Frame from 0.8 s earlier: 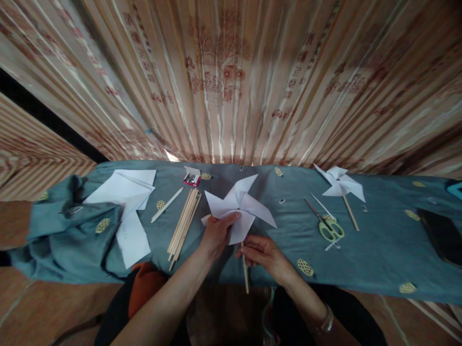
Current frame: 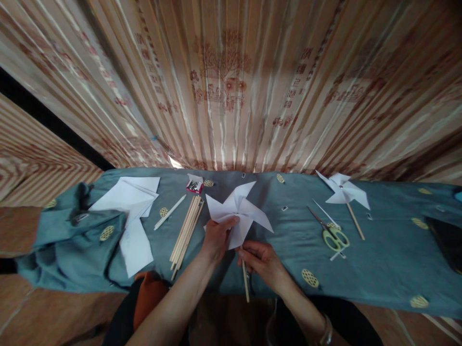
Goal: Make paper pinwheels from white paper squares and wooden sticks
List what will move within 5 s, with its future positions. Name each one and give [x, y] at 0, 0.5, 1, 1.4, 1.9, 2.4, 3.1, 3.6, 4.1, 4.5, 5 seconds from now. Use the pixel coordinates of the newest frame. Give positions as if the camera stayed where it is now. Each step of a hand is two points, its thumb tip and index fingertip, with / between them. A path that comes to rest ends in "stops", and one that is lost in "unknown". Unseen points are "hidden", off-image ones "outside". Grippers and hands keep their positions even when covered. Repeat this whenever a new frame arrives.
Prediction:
white paper pinwheel head: [238, 213] [239, 215] [239, 216] [242, 215] [240, 214] [242, 216] [239, 225] [243, 230] stops
wooden stick: [244, 268] [247, 266] [249, 265] [251, 264] [257, 248] [258, 248] [275, 233] [273, 230] stops
small metal thumbtack: [238, 213] [239, 215] hidden hidden hidden hidden hidden hidden [249, 234] [250, 235] hidden
left hand: [242, 219]/[236, 216] [242, 221]/[237, 215] [243, 221]/[238, 216] [246, 219]/[238, 214] [244, 217]/[238, 213] [247, 220]/[241, 216] [243, 228]/[237, 221] [250, 235]/[244, 228] [251, 235]/[244, 228] [250, 234]/[245, 228] [250, 231]/[244, 228]
right hand: [237, 250]/[236, 259] [240, 250]/[243, 264] [243, 250]/[247, 266] [246, 247]/[249, 264] [258, 241]/[254, 251] [257, 245]/[252, 257] [281, 231]/[276, 223] [254, 239]/[252, 235] [255, 238]/[254, 239] [255, 239]/[254, 241] [254, 241]/[255, 244]

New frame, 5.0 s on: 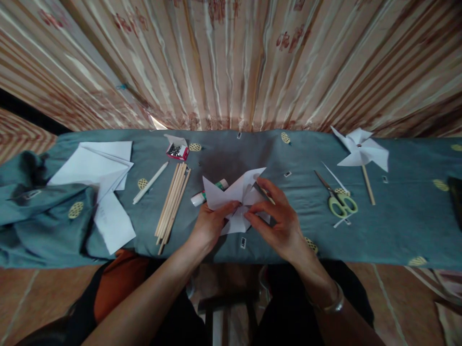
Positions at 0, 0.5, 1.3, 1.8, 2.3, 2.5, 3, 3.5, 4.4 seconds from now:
white paper pinwheel head: [235, 199] [238, 202] [239, 207] [239, 208] [238, 207] [242, 206] [241, 203] stops
left hand: [242, 204]/[235, 199] [246, 206]/[239, 204] [245, 209]/[241, 207] [246, 209]/[240, 209] [244, 208]/[240, 207] [242, 205]/[236, 203] [242, 202]/[236, 199] [245, 201]/[238, 198] [247, 204]/[242, 204]
right hand: [248, 214]/[248, 216] [249, 212]/[247, 211] [249, 212]/[249, 213] [248, 214]/[248, 217] [247, 219]/[247, 221] [270, 204]/[271, 206] [298, 198]/[293, 189] [267, 222]/[261, 220] [255, 211]/[251, 213]

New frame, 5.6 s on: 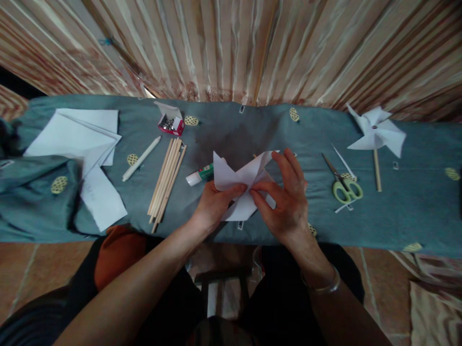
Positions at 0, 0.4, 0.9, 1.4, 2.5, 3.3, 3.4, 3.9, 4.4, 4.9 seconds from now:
white paper pinwheel head: [243, 183] [243, 182] [239, 178] [237, 177] [191, 161] [236, 176] [238, 178] [232, 182] stops
left hand: [248, 187]/[242, 186] [249, 186]/[242, 185] [241, 181]/[231, 177] [236, 181]/[228, 177] [196, 166]/[183, 159] [238, 181]/[234, 174] [241, 184]/[237, 174] [242, 188]/[237, 182] stops
right hand: [256, 190]/[253, 191] [254, 189]/[253, 191] [293, 174]/[291, 166] [302, 171]/[295, 166] [297, 176]/[292, 175] [254, 199]/[247, 199] [250, 197]/[244, 197] [246, 195]/[243, 194] stops

